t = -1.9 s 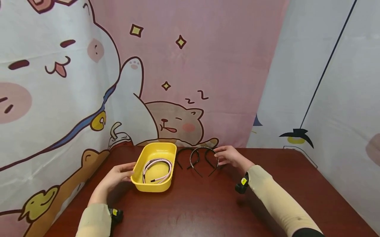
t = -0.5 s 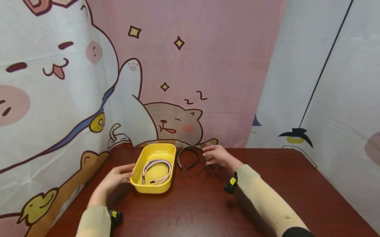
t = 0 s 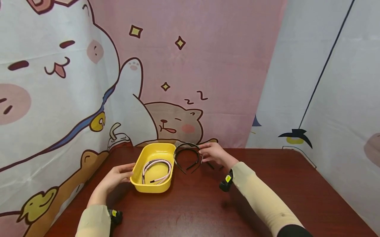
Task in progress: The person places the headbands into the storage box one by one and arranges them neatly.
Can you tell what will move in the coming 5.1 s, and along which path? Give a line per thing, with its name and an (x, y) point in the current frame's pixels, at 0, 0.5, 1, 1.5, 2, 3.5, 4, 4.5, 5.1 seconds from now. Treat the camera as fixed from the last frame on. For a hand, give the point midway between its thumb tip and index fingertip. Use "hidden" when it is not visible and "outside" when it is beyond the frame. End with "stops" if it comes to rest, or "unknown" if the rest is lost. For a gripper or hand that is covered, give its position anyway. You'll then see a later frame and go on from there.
black toothed headband: (188, 155) (183, 155) (178, 155) (173, 155) (165, 157) (153, 169) stops
right hand: (202, 150) (197, 150) (194, 150) (188, 150) (181, 152) (168, 160) (169, 157) (184, 145) (206, 139)

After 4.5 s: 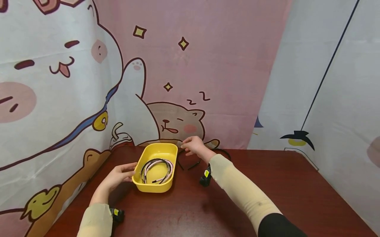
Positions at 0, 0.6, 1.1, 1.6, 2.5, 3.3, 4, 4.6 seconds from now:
right hand: (186, 146) (208, 139) (224, 142) (231, 145) (234, 153) (233, 158) stops

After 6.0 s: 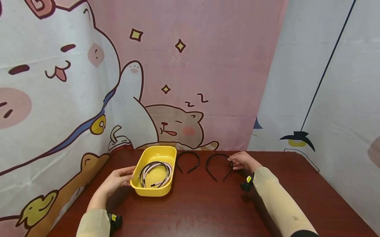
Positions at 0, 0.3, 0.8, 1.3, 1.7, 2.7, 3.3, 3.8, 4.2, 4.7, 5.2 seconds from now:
thin black headband: (220, 165) (220, 163) (220, 157) (219, 154) (217, 152) (213, 148) (207, 149) (200, 149) (196, 149) (191, 150) (186, 151)
right hand: (233, 160) (233, 157) (234, 151) (233, 149) (231, 147) (228, 143) (222, 144) (215, 143) (211, 144) (206, 144) (201, 145)

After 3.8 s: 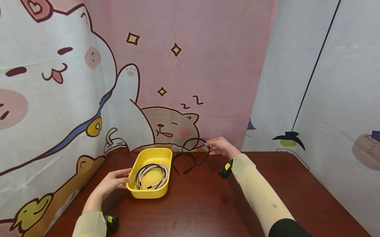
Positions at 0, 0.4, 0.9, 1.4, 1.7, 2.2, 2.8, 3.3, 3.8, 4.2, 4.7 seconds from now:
thin black headband: (196, 149) (192, 150) (187, 151) (182, 151) (179, 152) (172, 153) (166, 156) (162, 159) (159, 160) (157, 161) (154, 163)
right hand: (210, 144) (207, 144) (202, 145) (197, 145) (194, 147) (188, 150) (182, 152) (178, 153) (176, 155) (173, 157) (170, 159)

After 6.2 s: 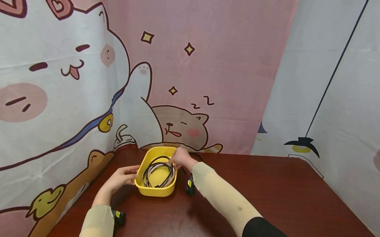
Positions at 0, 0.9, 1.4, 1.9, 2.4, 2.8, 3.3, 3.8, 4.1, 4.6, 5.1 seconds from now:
right hand: (174, 164) (177, 160) (190, 156) (202, 155) (206, 156) (207, 157) (206, 159) (205, 161) (205, 162) (208, 161) (210, 161)

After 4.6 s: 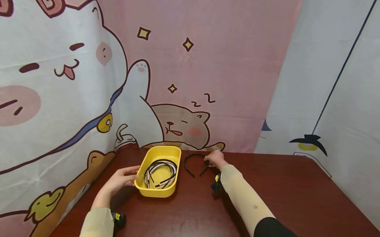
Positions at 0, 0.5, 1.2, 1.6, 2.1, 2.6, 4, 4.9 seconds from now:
thin black headband: (197, 163) (198, 165) (200, 166) (202, 164) (205, 162) (207, 164) (206, 164) (200, 162)
right hand: (210, 160) (212, 160) (214, 160) (216, 159) (219, 157) (221, 158) (221, 160) (215, 157)

